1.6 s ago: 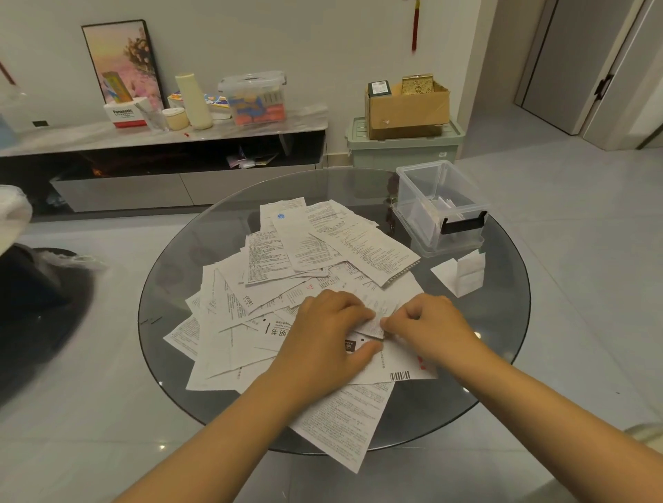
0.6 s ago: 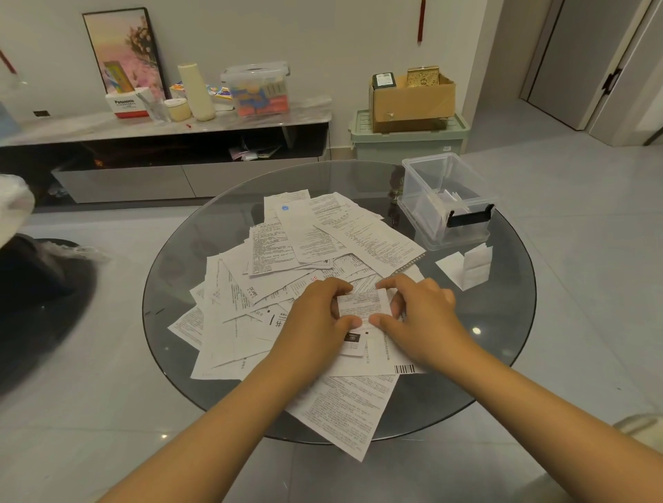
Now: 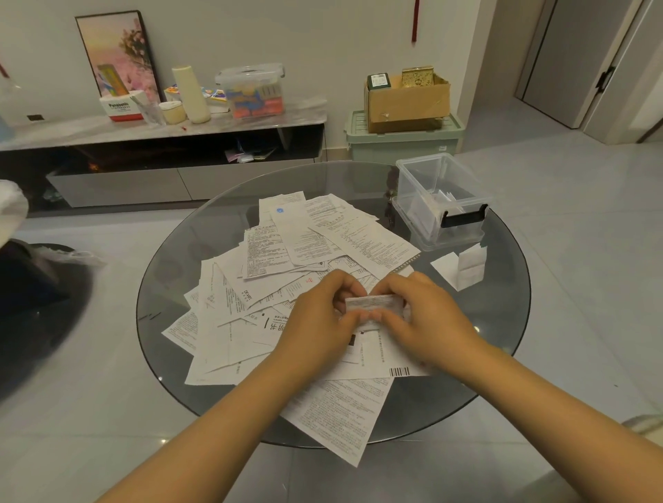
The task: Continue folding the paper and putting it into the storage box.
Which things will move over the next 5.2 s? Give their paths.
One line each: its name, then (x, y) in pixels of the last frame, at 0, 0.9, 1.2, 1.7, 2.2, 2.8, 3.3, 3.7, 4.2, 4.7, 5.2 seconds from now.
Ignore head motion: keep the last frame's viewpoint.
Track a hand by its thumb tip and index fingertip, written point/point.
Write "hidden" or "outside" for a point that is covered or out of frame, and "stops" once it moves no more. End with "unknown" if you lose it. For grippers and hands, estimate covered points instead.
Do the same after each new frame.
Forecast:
small printed paper leaflet: (373, 305) (456, 256) (448, 261) (456, 257) (458, 280) stops
long printed leaflet with blank back: (368, 241) (368, 241) (368, 241) (368, 241) (368, 241) (372, 243) (378, 302) (352, 305) (355, 317) (353, 312) (358, 317)
left hand: (365, 309)/(365, 295) (363, 288)/(371, 271) (359, 290)/(369, 273) (364, 304)/(361, 287) (371, 287)/(369, 265) (383, 256)/(381, 261) (355, 296)/(352, 310) (324, 282)/(319, 265) (351, 337)/(354, 299) (351, 337)/(345, 344) (339, 309)/(339, 311)
right hand: (368, 307)/(367, 295) (447, 264)/(455, 235) (451, 266)/(452, 245) (442, 271)/(447, 239) (415, 276)/(417, 249) (403, 290)/(398, 263) (382, 306)/(387, 286) (372, 303)/(377, 273) (363, 316)/(354, 296) (357, 338)/(355, 337) (374, 304)/(375, 303)

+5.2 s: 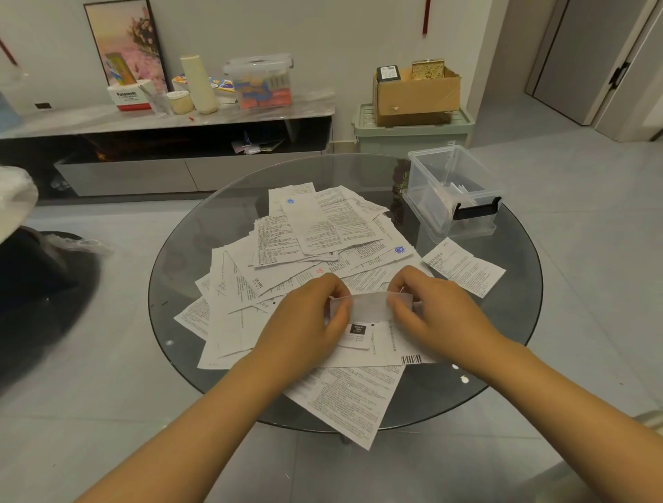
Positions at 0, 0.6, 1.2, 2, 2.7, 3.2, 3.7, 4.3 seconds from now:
small printed paper leaflet: (471, 270) (471, 270) (471, 270) (471, 270) (471, 270) (471, 270) (487, 277) (491, 288)
long printed leaflet with blank back: (370, 307) (364, 303) (379, 309) (356, 296) (370, 284) (469, 258) (511, 242) (506, 265)
left hand: (351, 299)/(350, 301) (350, 312)/(351, 275) (377, 323)/(368, 314) (358, 310)/(354, 277) (368, 294)/(375, 265) (423, 275)/(415, 245) (458, 269)/(473, 261) (481, 297)/(470, 276)
right hand: (386, 294)/(387, 293) (391, 304)/(371, 286) (394, 313)/(377, 302) (364, 299)/(367, 273) (375, 286)/(384, 286) (483, 253)/(483, 262) (518, 243)/(516, 250) (515, 268)/(523, 269)

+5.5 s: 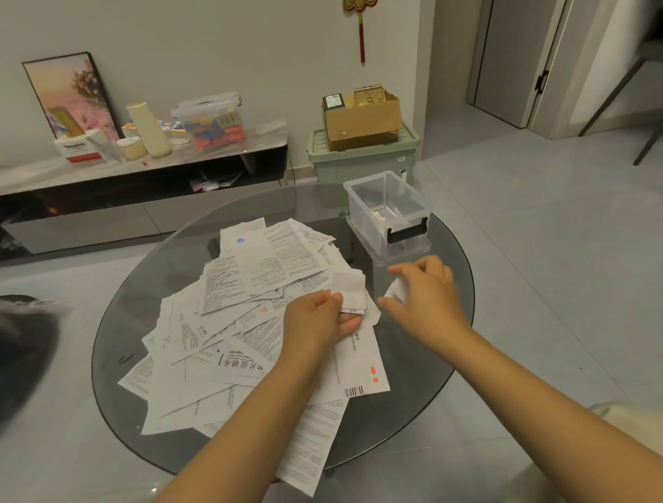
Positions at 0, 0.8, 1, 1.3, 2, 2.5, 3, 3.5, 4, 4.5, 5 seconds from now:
small printed paper leaflet: (350, 301) (351, 298) (350, 297) (353, 305) (365, 283) (366, 252) (415, 177) (408, 181) (389, 213) (393, 219) (393, 219)
creased white folded paper slip: (397, 290) (405, 295) (392, 263) (374, 288) (368, 279) (367, 251) (416, 180) (409, 184) (389, 215) (393, 219) (393, 219)
long printed leaflet with blank back: (349, 289) (351, 289) (349, 288) (351, 296) (366, 281) (366, 250) (415, 176) (408, 180) (389, 213) (393, 219) (393, 219)
left hand: (338, 295)/(354, 298) (342, 295)/(357, 301) (339, 295)/(354, 302) (342, 297)/(355, 302) (361, 296)/(374, 289) (364, 267)/(379, 263) (387, 193)/(405, 189) (384, 218)/(402, 223) (381, 203)/(384, 224) (385, 198)/(389, 217) (368, 185)/(390, 190)
right hand: (379, 291)/(389, 262) (413, 263)/(411, 269) (404, 259)/(400, 260) (389, 268)/(385, 270) (377, 276)/(379, 260) (387, 254)/(376, 243) (432, 188)/(429, 185) (424, 195)/(421, 202) (397, 217)/(406, 206) (410, 205)/(403, 205) (415, 197)/(402, 198)

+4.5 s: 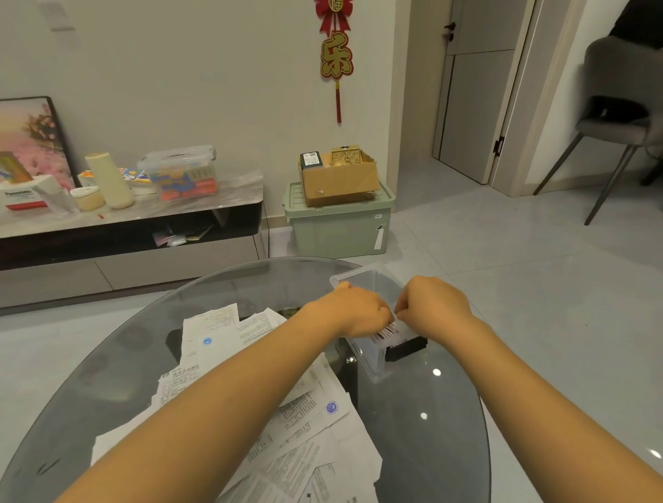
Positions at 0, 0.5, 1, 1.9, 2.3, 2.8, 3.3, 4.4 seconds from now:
printed leaflet with blue dot: (238, 339) (238, 339) (238, 339) (238, 339) (238, 339) (259, 349) (287, 390) (300, 449)
leaflet with dense black text: (176, 384) (176, 384) (176, 384) (176, 384) (184, 393) (195, 395) (202, 460) outside
left hand: (379, 300)/(382, 316) (366, 305)/(389, 303) (301, 474)/(318, 430) (278, 485)/(282, 484) (225, 447)/(198, 398) (237, 422)/(244, 414) outside (250, 497)/(241, 481)
right hand: (406, 308)/(397, 304) (419, 319)/(404, 316) (351, 445)/(333, 438) (301, 460)/(301, 443) (304, 474)/(300, 460) (309, 471)/(298, 466) (311, 462)/(297, 423) outside/(312, 410)

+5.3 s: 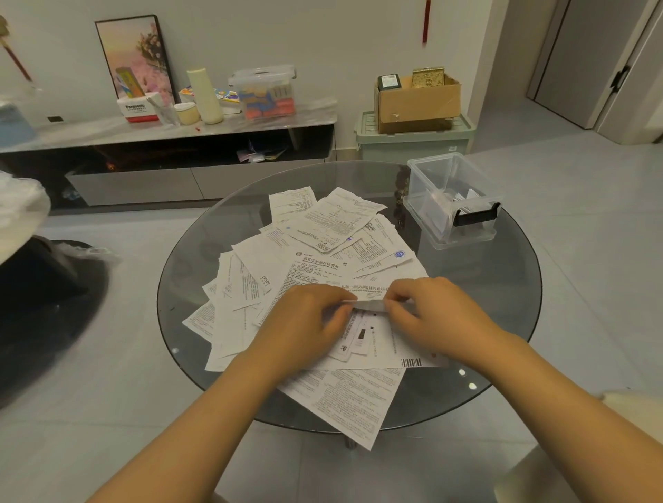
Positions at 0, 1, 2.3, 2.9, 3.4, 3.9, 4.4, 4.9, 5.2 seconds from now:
printed leaflet with blue dot: (369, 305) (381, 340) (368, 304) (359, 302) (377, 280) (472, 184) (472, 185) (465, 197) (458, 200)
left hand: (353, 301)/(360, 300) (376, 333)/(376, 316) (370, 309)/(366, 311) (364, 309)/(356, 266) (365, 271)/(363, 244) (408, 261)/(399, 234) (406, 265)/(401, 241) stops
right hand: (386, 296)/(384, 308) (388, 338)/(378, 318) (379, 292)/(373, 277) (362, 318)/(358, 289) (389, 278)/(377, 268) (491, 185)/(483, 164) (499, 182)/(475, 176) (480, 184)/(482, 189) (475, 187)/(475, 201)

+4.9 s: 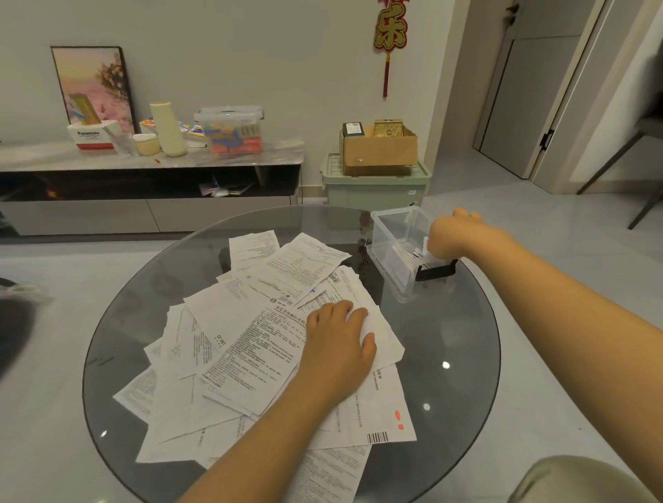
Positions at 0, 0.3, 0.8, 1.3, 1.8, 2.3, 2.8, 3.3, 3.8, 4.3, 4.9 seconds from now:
leaflet with dense black text: (257, 356) (257, 356) (246, 357) (286, 366) (282, 370) (298, 379) (301, 387) (301, 380) (302, 378) (312, 409) (300, 384)
left hand: (371, 324)/(366, 298) (372, 324)/(366, 298) (342, 336)/(335, 303) (315, 407)/(301, 343) (321, 395)/(308, 410) (301, 390)/(269, 312) (306, 394)/(306, 368) (290, 373)/(287, 337) (285, 370)/(294, 362) (326, 412)/(326, 379) (304, 384)/(294, 381)
right hand: (439, 238)/(441, 243) (434, 242)/(435, 255) (398, 283)/(376, 279) (326, 395)/(311, 364) (308, 393)/(307, 389) (331, 385)/(338, 367) (309, 394)/(302, 360) (322, 369)/(315, 337) (321, 368)/(307, 343) (319, 420)/(318, 403) (319, 386)/(309, 353)

